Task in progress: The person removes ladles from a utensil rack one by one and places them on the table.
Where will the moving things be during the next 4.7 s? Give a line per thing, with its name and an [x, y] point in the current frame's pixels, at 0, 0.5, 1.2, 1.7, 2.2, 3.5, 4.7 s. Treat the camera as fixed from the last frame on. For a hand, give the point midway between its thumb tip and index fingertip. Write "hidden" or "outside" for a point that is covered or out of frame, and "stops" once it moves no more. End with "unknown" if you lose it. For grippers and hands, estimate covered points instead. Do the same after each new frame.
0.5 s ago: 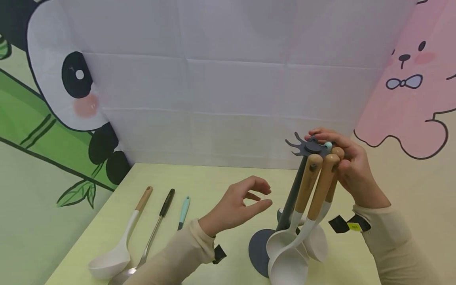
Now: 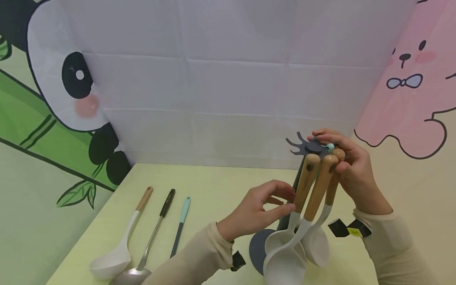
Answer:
white ladle with wooden handle: [294, 217] [293, 215] [293, 214] [292, 214] [292, 213] [288, 211] [269, 208]
dark grey rotating utensil rack: [291, 201] [295, 184] [296, 183] [295, 182] [295, 180] [303, 190] [294, 196]
left hand: [287, 199] [294, 198] [293, 198] [293, 198] [293, 196] [290, 196] [270, 192]

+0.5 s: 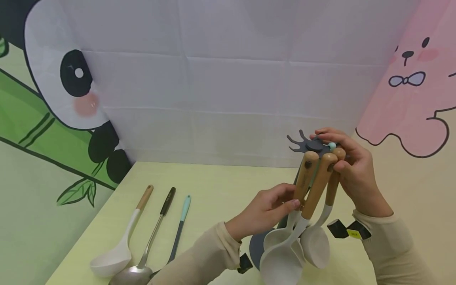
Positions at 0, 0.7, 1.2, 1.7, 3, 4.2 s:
white ladle with wooden handle: [293, 215] [293, 213] [292, 213] [292, 212] [294, 207] [276, 204]
dark grey rotating utensil rack: [295, 184] [296, 182] [295, 182] [295, 180] [303, 189] [294, 196]
left hand: [294, 197] [294, 197] [293, 197] [293, 196] [290, 195] [270, 191]

